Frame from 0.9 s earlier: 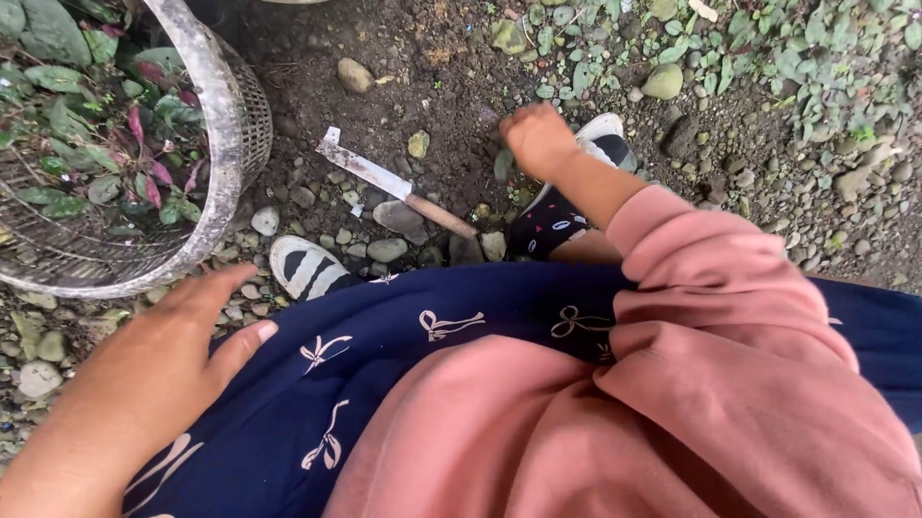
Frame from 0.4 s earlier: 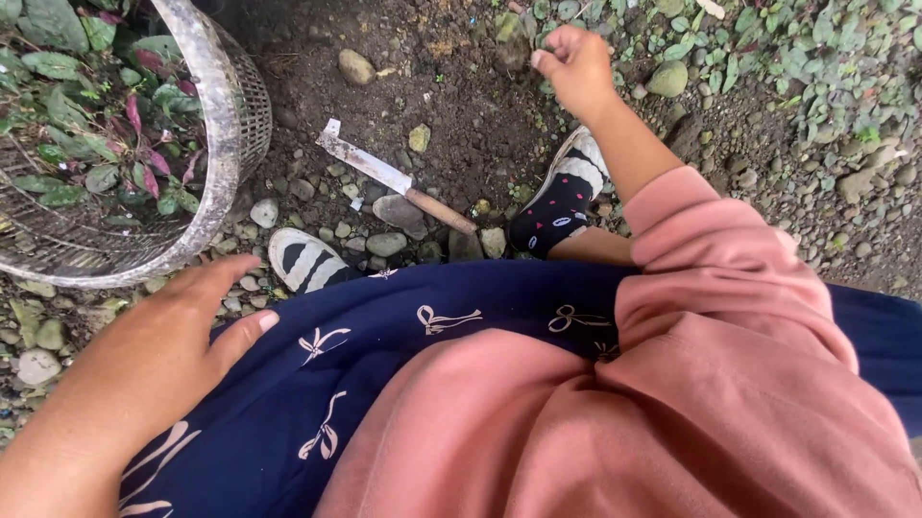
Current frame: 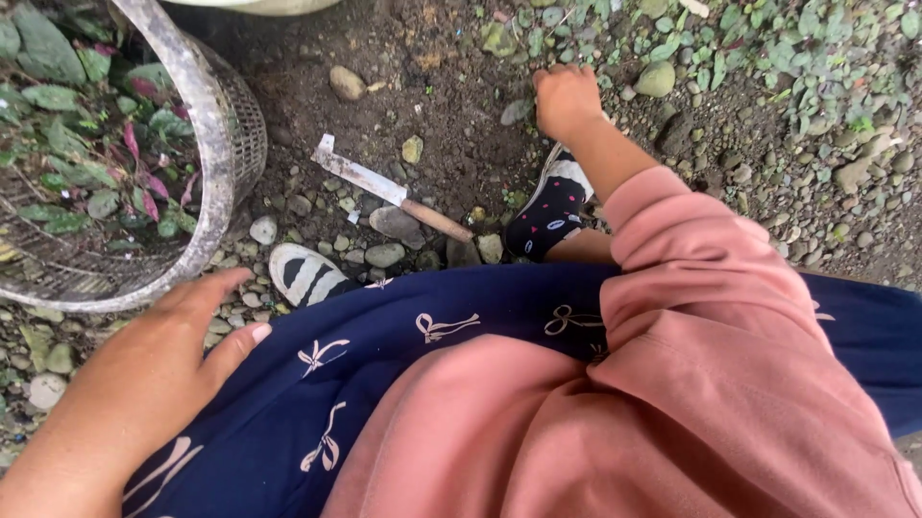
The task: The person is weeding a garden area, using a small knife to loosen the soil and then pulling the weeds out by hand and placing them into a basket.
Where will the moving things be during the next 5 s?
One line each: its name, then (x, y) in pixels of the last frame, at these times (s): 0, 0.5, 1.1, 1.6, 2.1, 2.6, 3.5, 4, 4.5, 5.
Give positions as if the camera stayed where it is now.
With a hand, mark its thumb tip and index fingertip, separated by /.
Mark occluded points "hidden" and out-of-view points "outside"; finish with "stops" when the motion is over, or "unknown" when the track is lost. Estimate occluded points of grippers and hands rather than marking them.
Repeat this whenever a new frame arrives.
green leafy weed: hidden (406, 30) (140, 146) (140, 146) (140, 146) (140, 146) (140, 146) (140, 146) (140, 146) hidden
left hand: (264, 332)/(249, 271) (266, 331)/(250, 271) (258, 330)/(241, 274) (269, 316)/(253, 263) (270, 319)/(250, 263) (263, 318)/(247, 262) (239, 369)/(227, 331) (169, 404)/(151, 410) unknown
right hand: (540, 90)/(538, 78) (419, 55)/(413, 56) (555, 81)/(548, 69) (557, 100)/(551, 100) (554, 98)/(553, 97) (531, 49)/(535, 50) (757, 263)/(749, 199) outside outside (670, 245)/(651, 202)

